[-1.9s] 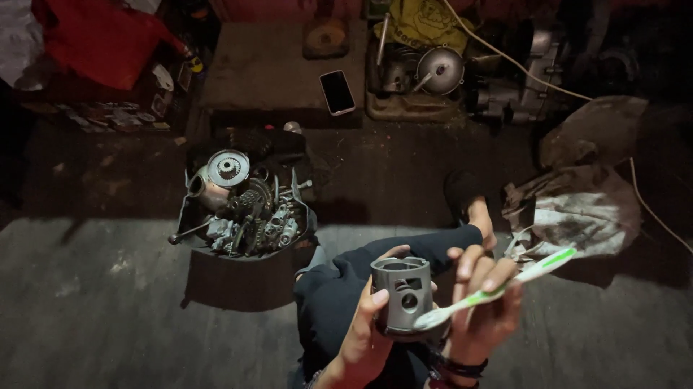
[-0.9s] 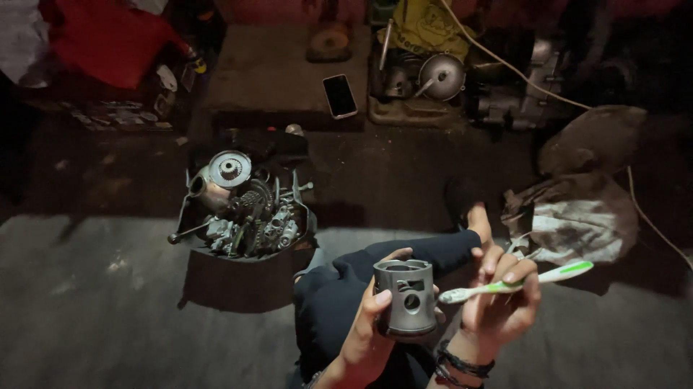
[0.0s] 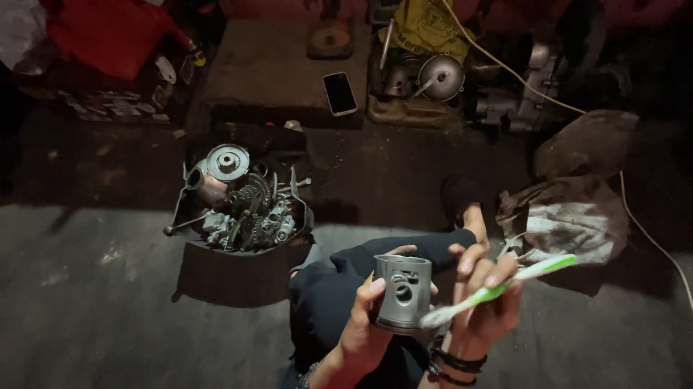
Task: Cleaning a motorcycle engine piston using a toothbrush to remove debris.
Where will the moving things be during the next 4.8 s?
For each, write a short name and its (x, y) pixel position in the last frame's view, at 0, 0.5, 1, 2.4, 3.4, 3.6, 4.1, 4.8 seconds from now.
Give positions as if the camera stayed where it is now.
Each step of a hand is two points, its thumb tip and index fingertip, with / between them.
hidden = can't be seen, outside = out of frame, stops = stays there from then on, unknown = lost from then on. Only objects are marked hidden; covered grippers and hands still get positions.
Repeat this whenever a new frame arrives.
green and white toothbrush: (498, 290) (491, 271) (492, 276) (491, 282) (490, 281) (489, 285) (491, 284) (488, 271)
left hand: (380, 280)/(413, 248) (377, 279)/(409, 246) (380, 281)/(413, 246) (375, 279)/(412, 245) (368, 277)/(408, 243) (366, 275)/(405, 243) (369, 276)/(407, 243) (372, 274)/(406, 242)
right hand: (519, 281)/(491, 285) (511, 270)/(484, 266) (513, 279)/(489, 269) (512, 275)/(485, 281) (512, 280)/(482, 280) (511, 281)/(480, 285) (515, 282)/(481, 282) (505, 275)/(479, 266)

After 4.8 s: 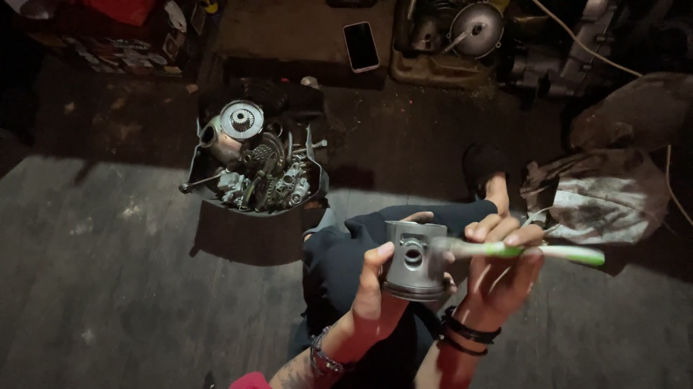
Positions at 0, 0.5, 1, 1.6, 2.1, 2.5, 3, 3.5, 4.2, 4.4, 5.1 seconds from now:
green and white toothbrush: (518, 251) (520, 262) (520, 262) (520, 261) (519, 263) (517, 260) (516, 249) (519, 258) (520, 256) (523, 254) (526, 263)
right hand: (537, 256)/(507, 244) (547, 259)/(507, 260) (545, 260)/(509, 260) (544, 267)/(508, 261) (543, 263)/(509, 260) (539, 255)/(506, 256) (537, 256)/(508, 244) (538, 264)/(512, 258) (545, 256)/(512, 253) (548, 256)/(515, 247) (554, 260)/(516, 261)

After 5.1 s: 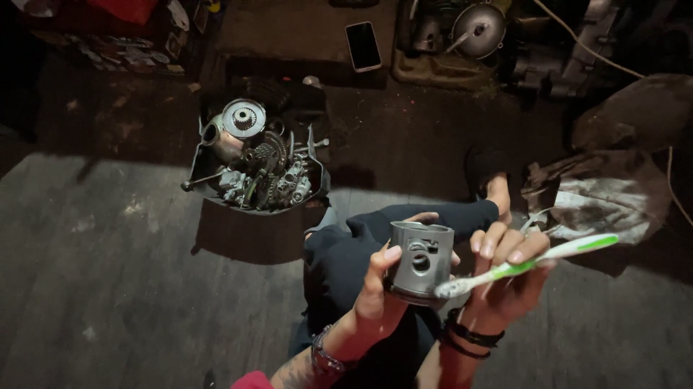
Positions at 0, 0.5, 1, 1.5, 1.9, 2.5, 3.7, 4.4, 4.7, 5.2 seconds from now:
gray metal engine piston: (420, 263) (421, 258) (431, 264) (429, 264) (435, 266) (428, 264) (429, 268) (438, 271) (431, 267) (430, 267)
green and white toothbrush: (526, 265) (518, 241) (510, 252) (505, 250) (514, 251) (512, 259) (528, 253) (524, 257) (534, 249) (541, 251)
left hand: (393, 248)/(433, 214) (397, 242)/(432, 212) (412, 253)/(440, 217) (408, 253)/(438, 217) (417, 258)/(447, 219) (405, 254)/(442, 218) (406, 256)/(443, 221) (418, 259)/(452, 227) (406, 249)/(443, 220) (405, 249)/(443, 219)
right hand: (555, 262)/(516, 263) (537, 238)/(512, 237) (522, 249)/(498, 248) (525, 240)/(495, 247) (541, 244)/(504, 247) (533, 254)/(503, 254) (560, 249)/(523, 250) (556, 257)/(519, 254) (562, 256)/(533, 245) (571, 257)/(536, 247)

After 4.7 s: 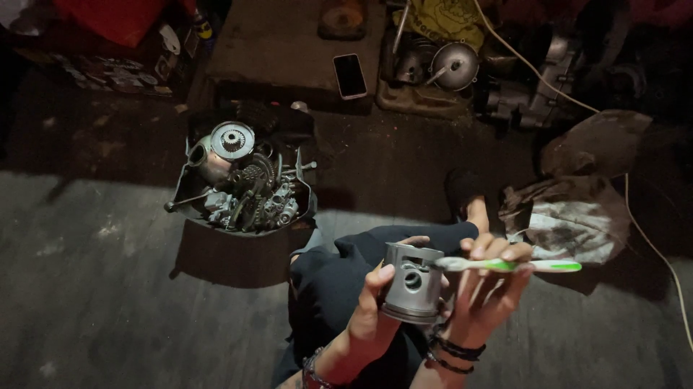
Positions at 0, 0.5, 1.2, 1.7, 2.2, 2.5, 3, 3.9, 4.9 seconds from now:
gray metal engine piston: (413, 283) (412, 283) (418, 281) (417, 280) (428, 285) (429, 288) (417, 289) (416, 285) (412, 285)
green and white toothbrush: (506, 265) (512, 267) (493, 269) (521, 264) (510, 265) (510, 268) (522, 269) (515, 270) (509, 283)
left hand: (389, 265)/(424, 238) (388, 265)/(423, 237) (397, 266)/(429, 237) (396, 265)/(429, 236) (411, 276)/(436, 242) (413, 283)/(438, 242) (393, 272)/(428, 238) (388, 264)/(427, 236) (382, 260)/(423, 236)
right hand: (530, 271)/(504, 261) (538, 272)/(507, 264) (517, 271)/(485, 265) (550, 272)/(522, 261) (537, 271)/(505, 259) (537, 274)/(509, 263) (547, 274)/(521, 267) (540, 267)/(515, 266) (537, 278)/(504, 282)

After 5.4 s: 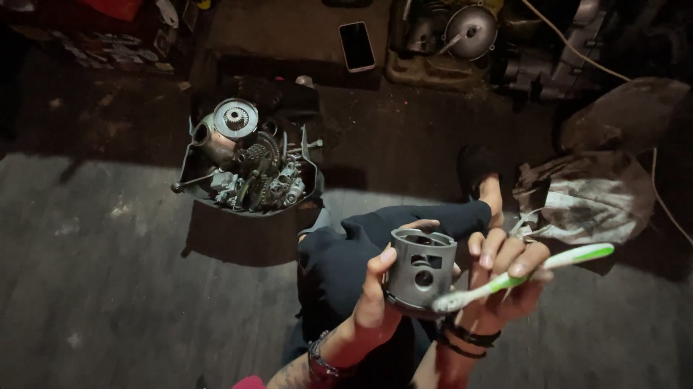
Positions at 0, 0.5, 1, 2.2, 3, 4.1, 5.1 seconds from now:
gray metal engine piston: (420, 272) (420, 273) (421, 260) (419, 256) (419, 260) (423, 281) (421, 281)
green and white toothbrush: (522, 277) (520, 273) (521, 257) (515, 270) (521, 266) (528, 264) (522, 274)
left hand: (390, 250)/(432, 221) (390, 250)/(434, 221) (394, 251)/(422, 210) (402, 250)/(435, 231) (400, 254)/(433, 234) (407, 276)/(441, 238) (394, 255)/(440, 240)
right hand: (552, 274)/(516, 276) (551, 267)/(516, 273) (547, 263)/(517, 255) (544, 270)/(502, 273) (549, 269)/(516, 265) (559, 270)/(525, 264) (553, 270)/(514, 275)

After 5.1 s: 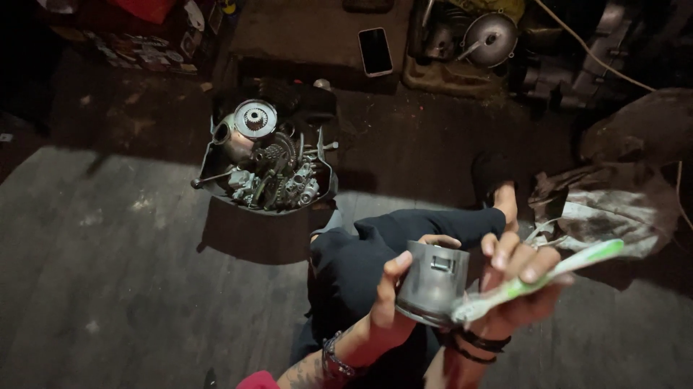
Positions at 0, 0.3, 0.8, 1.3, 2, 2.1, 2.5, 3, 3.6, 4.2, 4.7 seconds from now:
green and white toothbrush: (537, 281) (536, 282) (552, 281) (536, 289) (538, 290) (538, 284) (535, 282) (535, 278) (540, 281) (551, 288) (542, 289)
right hand: (569, 278)/(528, 281) (569, 286)/(528, 284) (586, 289)/(542, 281) (563, 287)/(526, 288) (571, 287)/(527, 290) (569, 285)/(527, 283) (565, 287)/(527, 283) (564, 285)/(527, 277) (568, 285)/(526, 281) (580, 288)/(543, 288) (568, 282)/(534, 287)

